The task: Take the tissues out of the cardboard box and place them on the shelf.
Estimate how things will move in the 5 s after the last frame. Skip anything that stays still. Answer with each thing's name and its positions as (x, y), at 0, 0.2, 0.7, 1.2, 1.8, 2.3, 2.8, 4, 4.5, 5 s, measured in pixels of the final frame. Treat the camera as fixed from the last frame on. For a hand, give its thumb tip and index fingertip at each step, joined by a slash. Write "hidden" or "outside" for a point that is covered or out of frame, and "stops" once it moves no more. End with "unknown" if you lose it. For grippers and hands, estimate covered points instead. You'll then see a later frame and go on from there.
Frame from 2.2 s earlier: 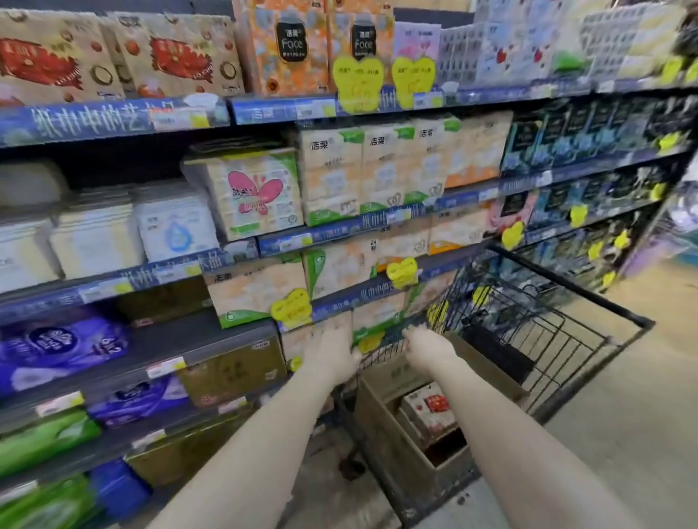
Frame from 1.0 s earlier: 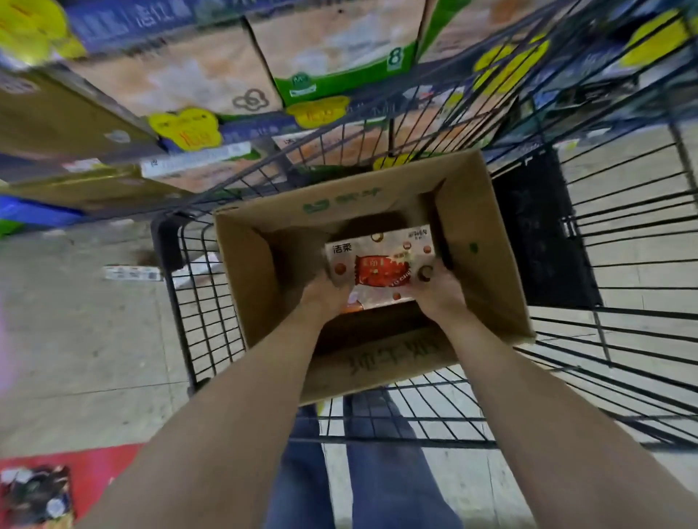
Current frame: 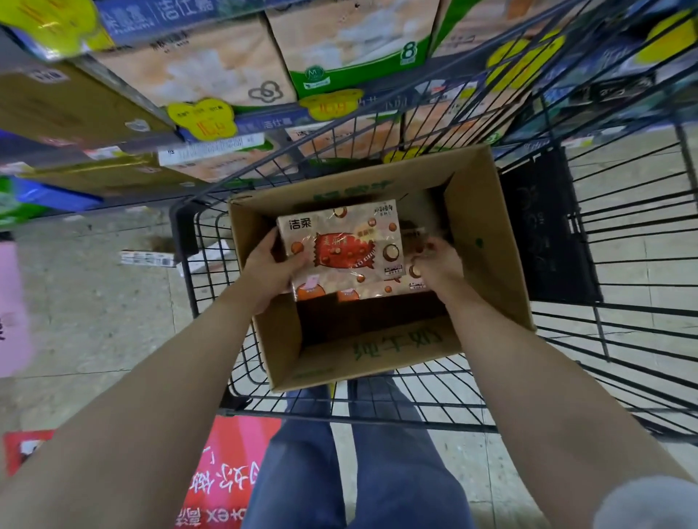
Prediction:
beige tissue pack with red candy print: (342, 249) (336, 247) (330, 244) (279, 239) outside hidden hidden hidden hidden hidden
beige tissue pack with red candy print: (390, 277) (393, 272) (387, 275) (404, 249) (192, 233) outside hidden hidden hidden hidden
left hand: (311, 252)/(287, 225) (308, 250)/(285, 221) (302, 249)/(287, 222) (238, 255)/(224, 220) outside unknown
right hand: (414, 258)/(418, 240) (401, 262)/(420, 242) (398, 267)/(427, 246) (441, 241)/(467, 209) (210, 266)/(264, 192) unknown

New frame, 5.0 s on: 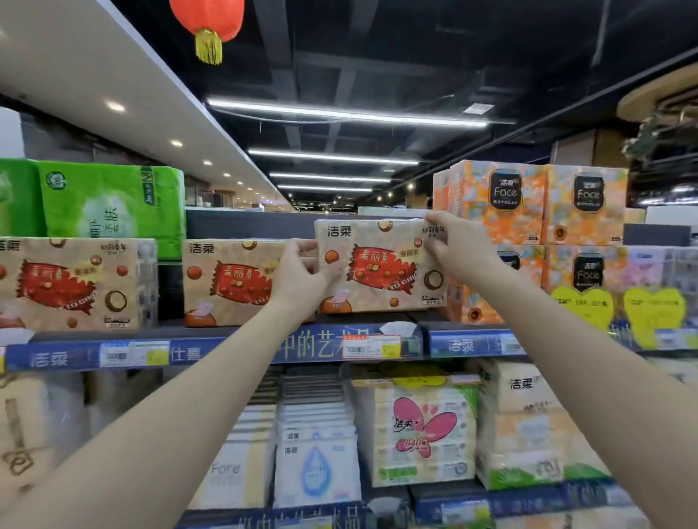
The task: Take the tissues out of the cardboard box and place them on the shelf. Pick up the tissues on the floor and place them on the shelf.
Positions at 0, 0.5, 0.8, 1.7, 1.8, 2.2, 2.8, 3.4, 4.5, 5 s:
beige tissue pack with red candy print: (381, 266) (390, 282) (395, 282) (397, 283) (400, 288) (391, 287) stops
left hand: (343, 262)/(320, 245) (355, 277)/(337, 269) (359, 294)/(340, 264) (368, 302)/(350, 266) (361, 320)/(349, 283) outside outside outside outside outside
right hand: (429, 237)/(426, 214) (438, 258)/(429, 245) (426, 274)/(424, 240) (430, 291)/(429, 257) (424, 311)/(421, 277) outside outside outside outside outside

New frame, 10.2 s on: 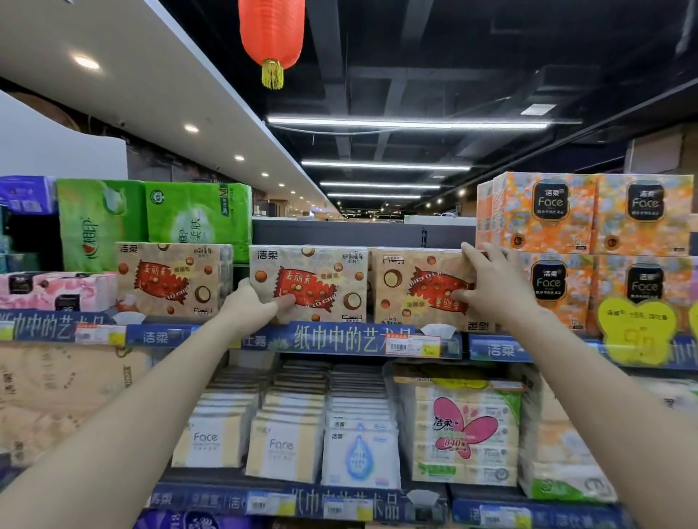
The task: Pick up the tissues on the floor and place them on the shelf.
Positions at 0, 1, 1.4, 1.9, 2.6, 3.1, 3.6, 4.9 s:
left hand: (296, 296)/(258, 289) (304, 291)/(282, 270) (303, 276)/(282, 266) (305, 279)/(268, 238) (258, 223)/(284, 256) (257, 222)/(282, 253) (283, 226)/(290, 245) (291, 273)/(280, 233)
right hand: (450, 290)/(468, 242) (426, 305)/(453, 241) (420, 305)/(447, 242) (378, 297)/(398, 243) (350, 282)/(362, 235) (350, 284)/(363, 243) (349, 284)/(363, 242) (357, 292)/(366, 231)

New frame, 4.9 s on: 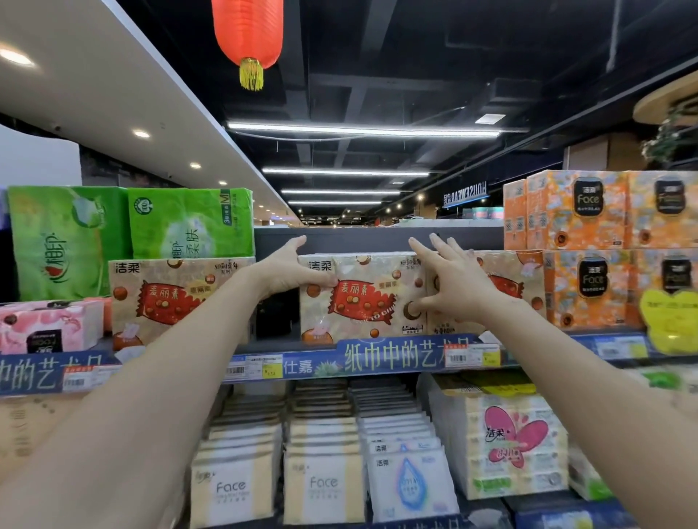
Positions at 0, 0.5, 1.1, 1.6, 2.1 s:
beige tissue pack with red candy print: (362, 298) (365, 294) (372, 296) (378, 296) (373, 296)
left hand: (335, 285)/(308, 241) (366, 291)/(350, 253) (382, 282)/(342, 255) (434, 293)/(416, 238) (431, 294)/(422, 249)
right hand: (408, 302)/(413, 235) (515, 297)/(504, 242) (505, 300)/(507, 240) (484, 286)/(488, 235) (467, 283)/(466, 244)

